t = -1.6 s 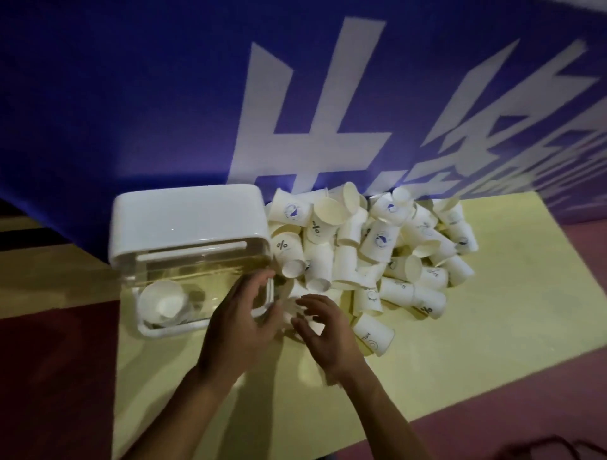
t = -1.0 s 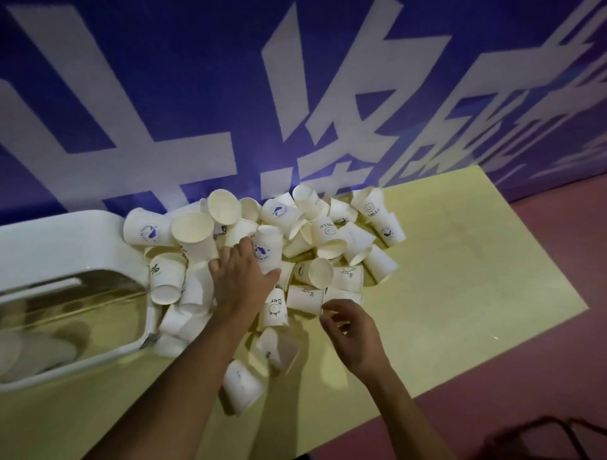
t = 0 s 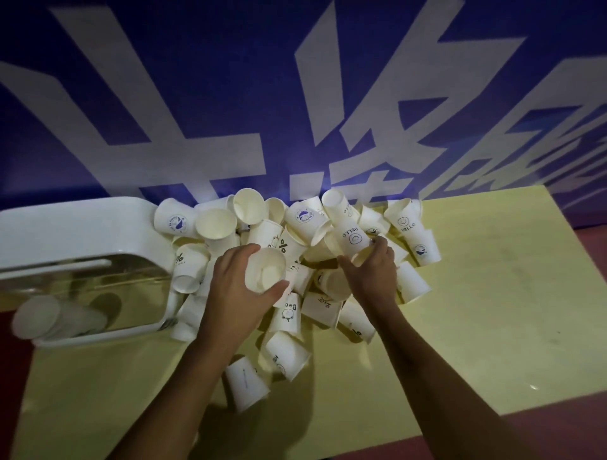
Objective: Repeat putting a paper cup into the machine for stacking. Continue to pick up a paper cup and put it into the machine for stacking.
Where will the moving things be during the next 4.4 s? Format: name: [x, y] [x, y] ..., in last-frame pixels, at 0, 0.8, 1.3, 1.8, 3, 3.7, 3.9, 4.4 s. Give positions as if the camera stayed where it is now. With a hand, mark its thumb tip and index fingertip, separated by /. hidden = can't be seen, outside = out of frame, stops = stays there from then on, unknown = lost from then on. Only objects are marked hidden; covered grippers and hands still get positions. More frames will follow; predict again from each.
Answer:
white paper cup with blue logo: [266, 270] [64, 339] outside [34, 318] hidden hidden hidden hidden
white paper cup with HELLO print: [354, 240] [141, 312] [24, 330] [29, 319] stops
left hand: [285, 282]/[260, 247] [87, 360]/[67, 313] outside [49, 333]/[30, 293] [14, 357]/[9, 308] outside [115, 313]/[123, 283] [312, 248]/[316, 201]
right hand: [340, 258]/[373, 242] [111, 338]/[148, 287] outside/[33, 302] outside/[42, 292] [2, 342]/[32, 293] [70, 338]/[77, 314] [174, 330]/[180, 314] [338, 321]/[337, 310]

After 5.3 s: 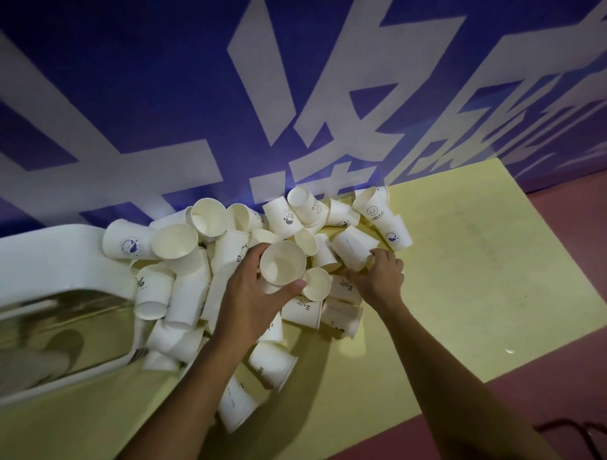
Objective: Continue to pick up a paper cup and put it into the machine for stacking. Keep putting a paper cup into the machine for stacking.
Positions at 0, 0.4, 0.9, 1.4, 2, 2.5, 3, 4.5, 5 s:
white paper cup with blue logo: [282, 265] [198, 292] outside outside outside hidden hidden hidden hidden
white paper cup: [355, 248] [308, 266] [42, 360] outside outside outside outside [8, 333] [11, 327]
left hand: [307, 281]/[278, 248] [220, 315]/[195, 271] outside outside outside outside outside [2, 365]/[0, 342] [11, 357]/[2, 331]
right hand: [344, 271]/[371, 254] [289, 285]/[325, 246] [1, 402]/[51, 328] outside outside outside outside outside/[8, 329] outside/[22, 323]

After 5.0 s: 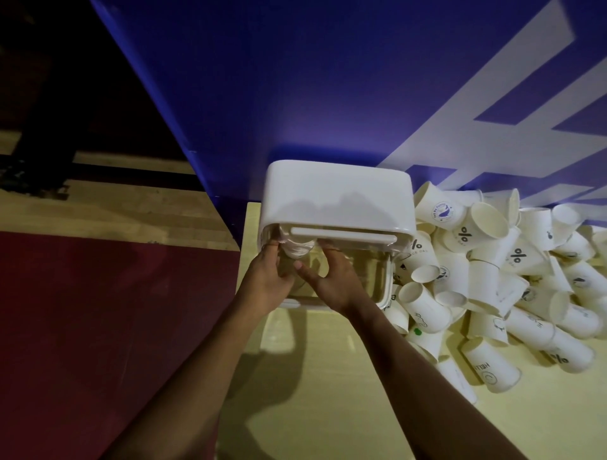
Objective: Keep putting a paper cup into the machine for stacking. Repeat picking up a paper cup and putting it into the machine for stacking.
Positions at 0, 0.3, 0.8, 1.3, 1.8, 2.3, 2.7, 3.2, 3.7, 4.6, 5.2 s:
white paper cup with percent sign: [479, 226] [479, 226] [479, 226] [484, 222] [564, 284] [521, 298] [380, 302] [296, 275] [294, 275] hidden hidden
white paper cup with dark print: [545, 304] [545, 304] [545, 304] [545, 304] [555, 305] [594, 309] [540, 306] [421, 310] [335, 271] [298, 277] [300, 278]
left hand: [297, 267]/[285, 241] [286, 293]/[276, 249] [469, 297]/[454, 256] [520, 235]/[490, 206] outside/[572, 257] [573, 328]/[529, 275] [422, 327]/[380, 279] [313, 298]/[292, 256] [307, 302]/[294, 257] [275, 278]/[289, 274] [307, 287]/[303, 272]
right hand: [295, 261]/[311, 241] [319, 283]/[336, 253] [492, 342]/[488, 326] [592, 343]/[588, 328] [553, 318]/[573, 301] [581, 316]/[606, 301] [534, 322]/[557, 288] [408, 327]/[431, 291] [319, 287]/[344, 257] [290, 293]/[306, 254] [363, 306]/[372, 282]

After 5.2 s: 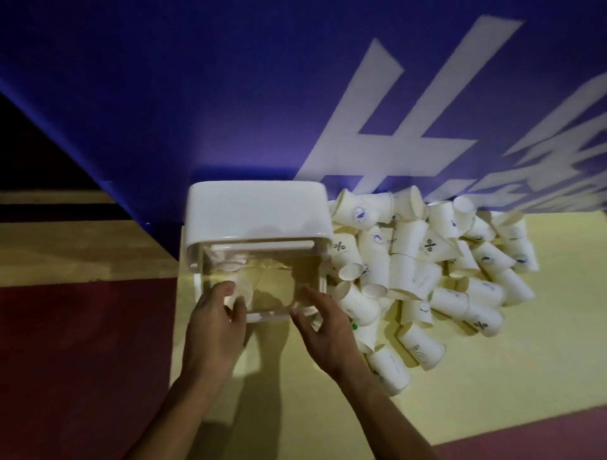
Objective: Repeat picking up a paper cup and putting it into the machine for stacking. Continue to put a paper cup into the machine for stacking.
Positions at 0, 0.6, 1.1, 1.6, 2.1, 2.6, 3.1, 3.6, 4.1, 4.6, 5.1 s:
white paper cup with line drawing: [402, 275] [402, 275] [402, 275] [406, 273] [418, 274] [378, 277] [227, 315] [210, 290] [233, 294] [231, 293] hidden
white paper cup with blue logo: [425, 280] [425, 280] [425, 280] [423, 276] [438, 278] [437, 284] [302, 305] [278, 293] [285, 295] [256, 285] [234, 294]
left hand: [239, 300]/[235, 286] [458, 279]/[426, 246] [414, 299]/[408, 260] [410, 300]/[403, 264] [424, 297]/[418, 247] [399, 288]/[366, 248] [242, 338]/[221, 303] [228, 312]/[198, 273] [243, 311]/[228, 270] [252, 316]/[234, 274] [231, 313]/[222, 278]
right hand: [293, 309]/[303, 285] [484, 333]/[478, 323] [468, 300]/[463, 291] [429, 269]/[439, 270] [446, 271]/[447, 269] [446, 283]/[450, 267] [293, 321]/[311, 294] [265, 306]/[287, 280] [272, 308]/[295, 283] [241, 306]/[262, 272] [224, 314]/[246, 273]

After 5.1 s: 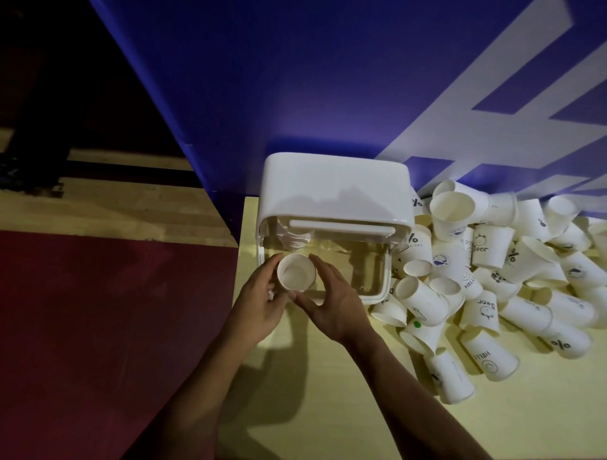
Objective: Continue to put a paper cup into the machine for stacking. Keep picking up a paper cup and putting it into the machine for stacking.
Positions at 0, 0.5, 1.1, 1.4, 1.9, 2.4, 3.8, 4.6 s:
white paper cup with blue logo: [451, 214] [451, 214] [451, 214] [451, 213] [527, 244] [537, 260] [299, 270] hidden
white paper cup with percent sign: [527, 259] [527, 259] [527, 259] [527, 259] [537, 258] [567, 260] [362, 278] [303, 265]
left hand: [293, 292]/[287, 255] [289, 292]/[290, 259] [487, 239]/[455, 199] [475, 212]/[430, 198] [552, 263]/[524, 228] [581, 282]/[523, 241] [317, 287]/[298, 246] [288, 289]/[286, 251]
right hand: [290, 292]/[311, 254] [299, 286]/[319, 247] [490, 334]/[489, 318] [543, 340]/[539, 326] [544, 263]/[558, 248] [564, 269]/[588, 248] [345, 299]/[376, 262] [293, 284]/[316, 246]

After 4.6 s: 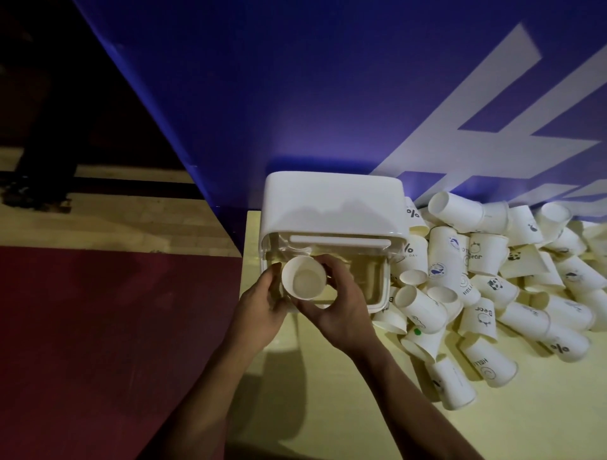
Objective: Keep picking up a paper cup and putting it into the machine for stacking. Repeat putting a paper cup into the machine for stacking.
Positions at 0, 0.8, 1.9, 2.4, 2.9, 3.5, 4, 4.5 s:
white paper cup: [494, 217] [494, 217] [494, 217] [494, 217] [498, 216] [567, 239] [556, 260] [505, 275]
white paper cup with HELLO print: [552, 220] [552, 220] [552, 220] [552, 220] [552, 220] [553, 221] [557, 222] [563, 267]
left hand: [290, 300]/[287, 264] [282, 284]/[286, 268] [434, 293]/[427, 269] [552, 276]/[534, 246] [502, 233]/[495, 198] [586, 257]/[556, 215] [574, 278]/[541, 236] [526, 296]/[494, 250]
right hand: [295, 297]/[315, 260] [292, 301]/[308, 261] [456, 314]/[454, 300] [568, 313]/[560, 300] [588, 304]/[581, 294] [571, 228]/[583, 215] [561, 230]/[590, 205] [604, 276]/outside

